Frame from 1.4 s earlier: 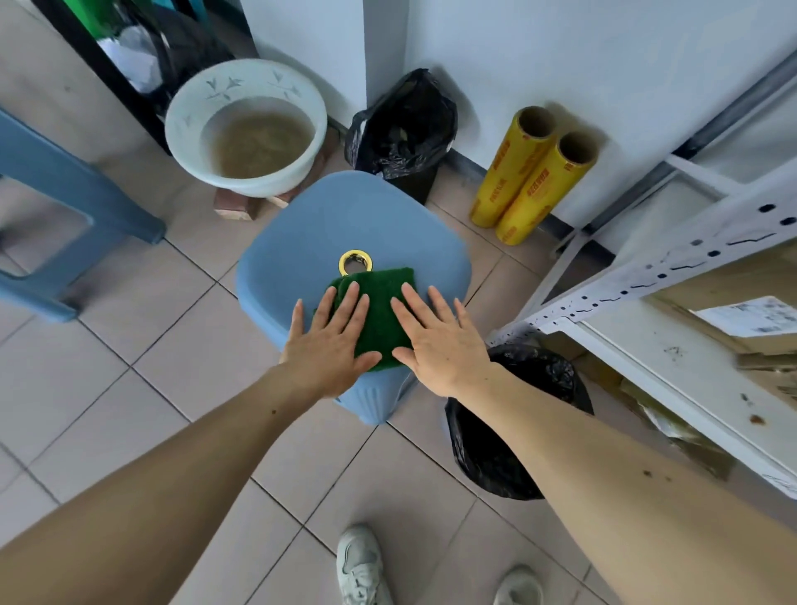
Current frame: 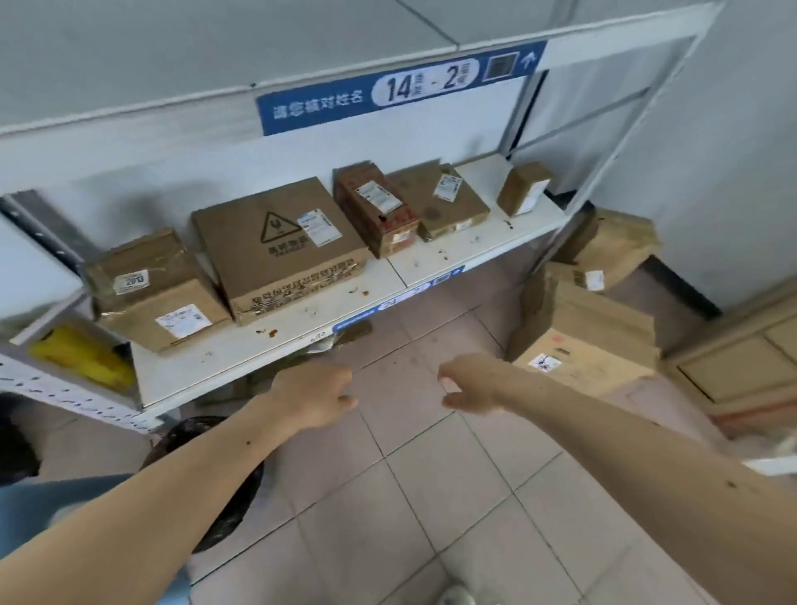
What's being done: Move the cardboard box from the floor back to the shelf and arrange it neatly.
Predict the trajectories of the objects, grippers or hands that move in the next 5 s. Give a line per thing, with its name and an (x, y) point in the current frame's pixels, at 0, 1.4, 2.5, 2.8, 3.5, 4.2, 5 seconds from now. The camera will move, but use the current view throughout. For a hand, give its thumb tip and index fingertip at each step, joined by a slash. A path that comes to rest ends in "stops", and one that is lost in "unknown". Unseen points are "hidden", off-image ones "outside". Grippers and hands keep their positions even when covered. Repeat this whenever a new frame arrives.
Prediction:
large cardboard box with microscope drawing: (588, 343) (588, 343) (589, 332) (619, 311) (792, 165) outside outside
left hand: (360, 392)/(351, 376) (544, 359)/(526, 341) (544, 363)/(538, 344) (569, 349)/(557, 325) (704, 232)/(648, 197) outside outside
right hand: (438, 397)/(437, 374) (627, 395)/(640, 395) (619, 374)/(621, 359) (659, 360)/(656, 345) outside outside outside

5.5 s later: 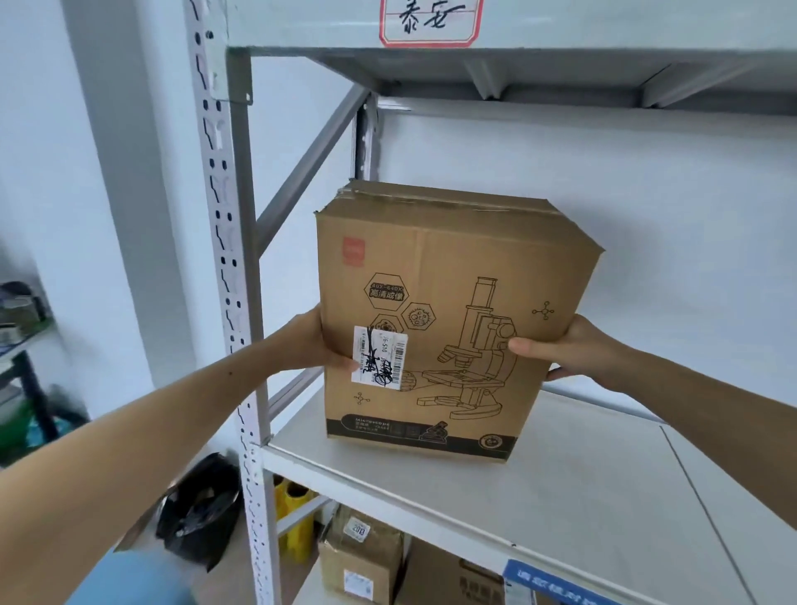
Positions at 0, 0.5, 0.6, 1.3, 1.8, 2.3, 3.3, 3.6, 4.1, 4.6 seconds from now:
large cardboard box with microscope drawing: (448, 327) (423, 334) (423, 334) (419, 328) (416, 325) (398, 316) stops
left hand: (353, 369)/(353, 317) (347, 363)/(345, 322) (346, 359)/(342, 319) (349, 353)/(342, 316) (330, 390)/(312, 372) (437, 463)/(422, 436) outside outside outside outside
right hand: (509, 343)/(509, 319) (476, 336)/(479, 315) (472, 334)/(479, 314) (456, 333)/(489, 314) (464, 364)/(493, 336) (544, 492)/(568, 470) unknown

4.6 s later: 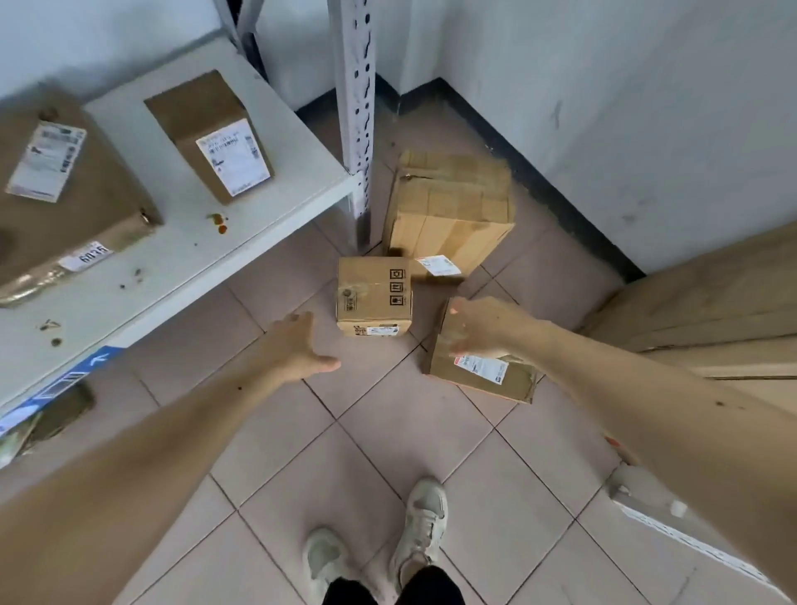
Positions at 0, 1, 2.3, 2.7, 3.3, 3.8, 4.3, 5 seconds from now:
left hand: (339, 362)/(311, 325) (368, 358)/(359, 321) unknown
right hand: (445, 347)/(455, 316) (389, 344)/(410, 287) unknown

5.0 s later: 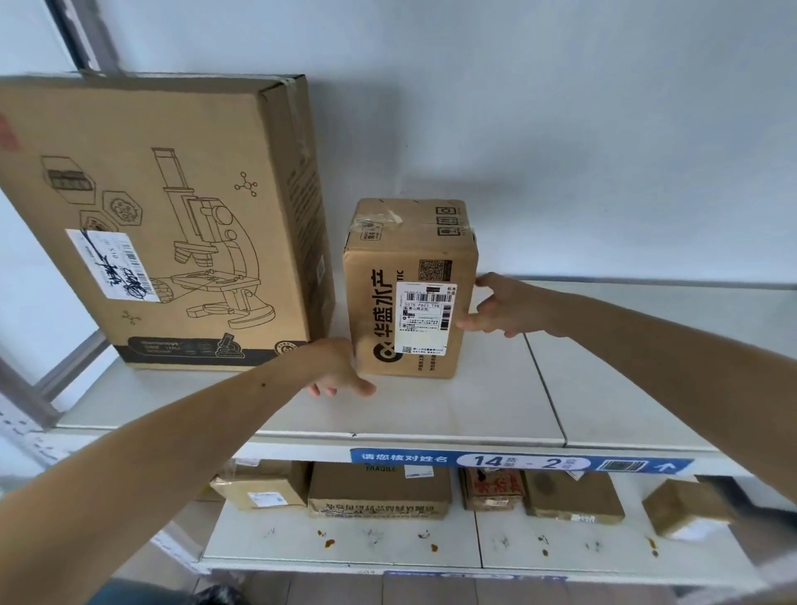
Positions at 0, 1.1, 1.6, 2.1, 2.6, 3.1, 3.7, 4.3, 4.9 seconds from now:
left hand: (375, 391)/(353, 365) outside outside outside outside outside outside outside outside
right hand: (455, 326)/(473, 286) outside outside outside outside outside outside outside outside

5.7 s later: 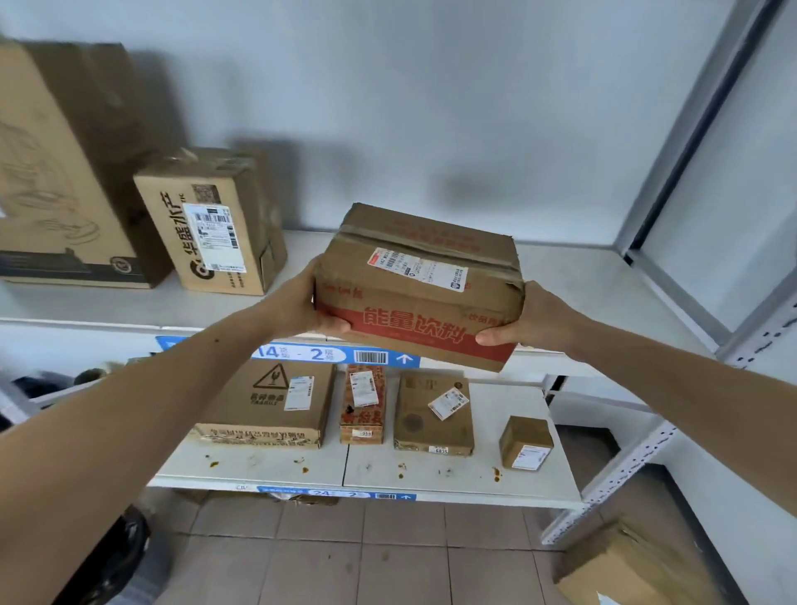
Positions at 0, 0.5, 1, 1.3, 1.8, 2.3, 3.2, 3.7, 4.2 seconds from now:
cardboard box with red stripe: (421, 287) (377, 249) (361, 251) stops
left hand: (350, 336)/(340, 265) (324, 295)/(313, 243) (316, 291)/(301, 246) (314, 293)/(300, 250) (299, 306)/(286, 293) (429, 342)/(418, 324) (617, 549)/(596, 525) (596, 593)/(575, 548) (583, 597)/(576, 549)
right hand: (475, 343)/(478, 296) (417, 282)/(431, 252) (395, 283)/(416, 255) (394, 285)/(417, 254) (420, 295)/(443, 258) (538, 386)/(554, 348) outside outside outside

